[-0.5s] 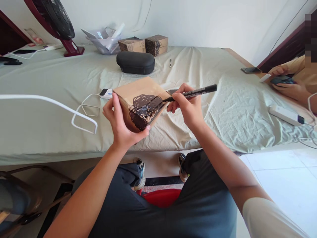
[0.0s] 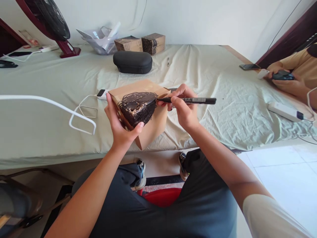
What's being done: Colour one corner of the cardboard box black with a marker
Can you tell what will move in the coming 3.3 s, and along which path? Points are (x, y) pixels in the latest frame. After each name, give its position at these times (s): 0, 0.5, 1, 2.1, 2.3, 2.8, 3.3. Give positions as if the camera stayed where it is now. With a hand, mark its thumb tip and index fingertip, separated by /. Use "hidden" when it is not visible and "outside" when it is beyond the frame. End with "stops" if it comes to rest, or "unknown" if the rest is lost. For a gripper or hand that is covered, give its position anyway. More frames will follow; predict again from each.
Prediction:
cardboard box with blackened corner: (138, 107) (139, 110) (131, 106) (131, 100) stops
black marker: (187, 100) (179, 112) (208, 81) (182, 114) (182, 116) (179, 115) (178, 113)
right hand: (169, 94)/(173, 100) (158, 109)/(162, 110) (192, 78)/(192, 72) (181, 114)/(176, 109) (182, 118)/(177, 114) (178, 115)/(174, 112) (170, 110)/(171, 107)

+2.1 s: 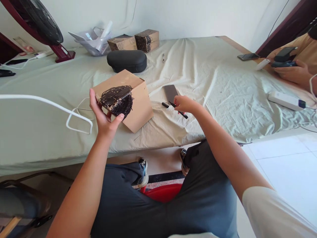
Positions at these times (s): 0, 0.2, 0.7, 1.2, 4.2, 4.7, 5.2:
cardboard box with blackened corner: (125, 100) (125, 100) (125, 100) (125, 100) (155, 85) (149, 115) (145, 93)
left hand: (125, 119)/(92, 90) (126, 119)/(92, 90) (126, 119)/(93, 91) (127, 119)/(94, 90) (130, 127)/(127, 104) (139, 123)/(132, 112) (128, 115)/(123, 101)
right hand: (178, 111)/(173, 106) (180, 115)/(174, 111) (175, 112)/(171, 109) (167, 107)/(168, 104) (167, 114)/(194, 37) (181, 82)/(154, 75) (161, 98)/(160, 73)

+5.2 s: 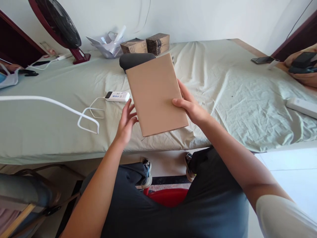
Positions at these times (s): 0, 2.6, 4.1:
cardboard box with blackened corner: (157, 95) (152, 97) (150, 106)
left hand: (138, 116)/(134, 102) (144, 130)/(140, 109) (140, 128)/(130, 100)

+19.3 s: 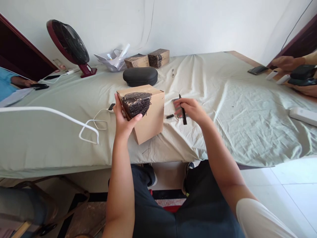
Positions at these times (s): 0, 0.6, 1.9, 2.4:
black marker: (183, 110) (186, 130) (178, 126) (182, 122)
left hand: (143, 116)/(115, 93) (166, 113)/(132, 97) (164, 112)/(133, 97) (160, 115)/(125, 97)
right hand: (182, 106)/(173, 105) (169, 122)/(167, 119) (163, 121)/(160, 119) (167, 117)/(167, 119)

